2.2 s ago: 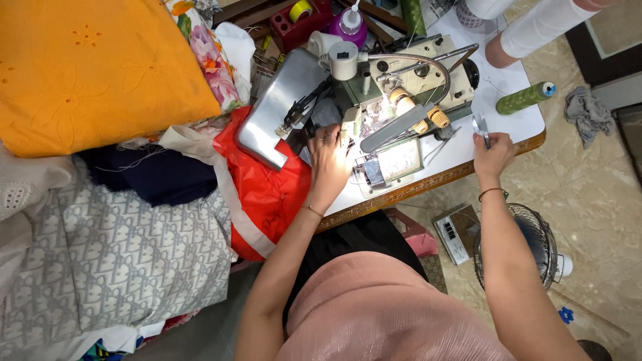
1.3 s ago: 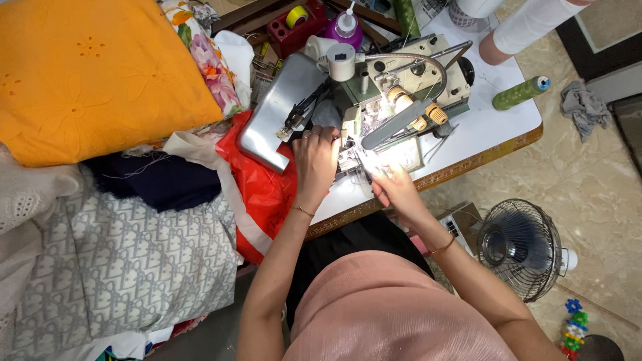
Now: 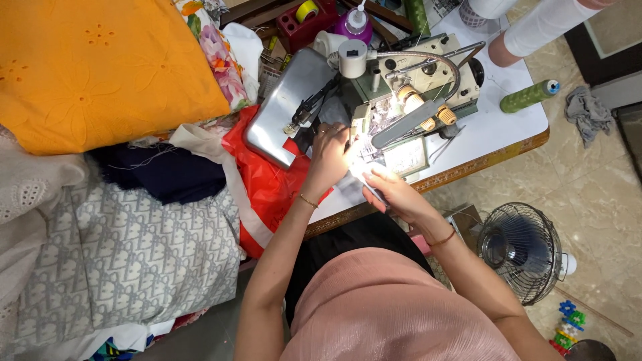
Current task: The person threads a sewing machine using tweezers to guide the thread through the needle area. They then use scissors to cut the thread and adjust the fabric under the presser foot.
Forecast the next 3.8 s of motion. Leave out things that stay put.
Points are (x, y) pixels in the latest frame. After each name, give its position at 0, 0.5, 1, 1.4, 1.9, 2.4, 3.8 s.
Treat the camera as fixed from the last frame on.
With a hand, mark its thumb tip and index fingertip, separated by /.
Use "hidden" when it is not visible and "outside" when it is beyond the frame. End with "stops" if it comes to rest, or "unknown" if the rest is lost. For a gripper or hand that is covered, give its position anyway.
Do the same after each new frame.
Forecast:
small metal thread scissors: (369, 185) (375, 186) (376, 171) (372, 169) (376, 171) (377, 172) (376, 200)
left hand: (357, 138)/(353, 135) (361, 141)/(351, 125) (357, 137)/(352, 134) (353, 131)/(349, 128) (348, 142)/(342, 142) (339, 136)/(340, 147) (348, 139)/(344, 140)
right hand: (366, 174)/(368, 187) (375, 180)/(379, 194) (384, 176)/(382, 188) (376, 168)/(370, 178) (381, 173)/(378, 185) (383, 173)/(379, 182) (390, 199)/(382, 206)

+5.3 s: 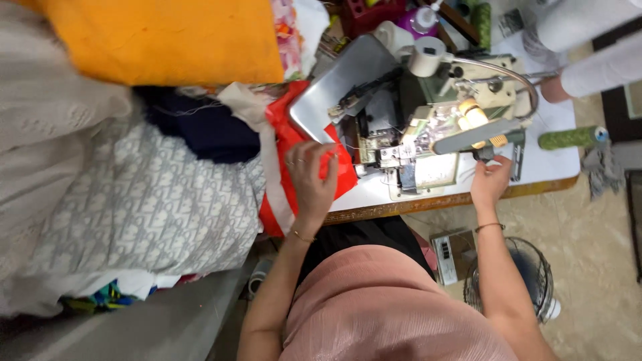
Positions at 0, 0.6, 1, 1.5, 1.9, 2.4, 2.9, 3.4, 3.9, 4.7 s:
left hand: (334, 156)/(330, 146) (270, 260)/(260, 255) outside outside outside outside outside outside outside outside
right hand: (481, 163)/(496, 158) (347, 200)/(349, 199) (317, 250)/(301, 246) (327, 306)/(310, 302) (329, 304)/(314, 301) (317, 310)/(302, 305) (309, 312)/(294, 306) (310, 308)/(296, 304) (315, 311)/(299, 306) (317, 301)/(301, 296)

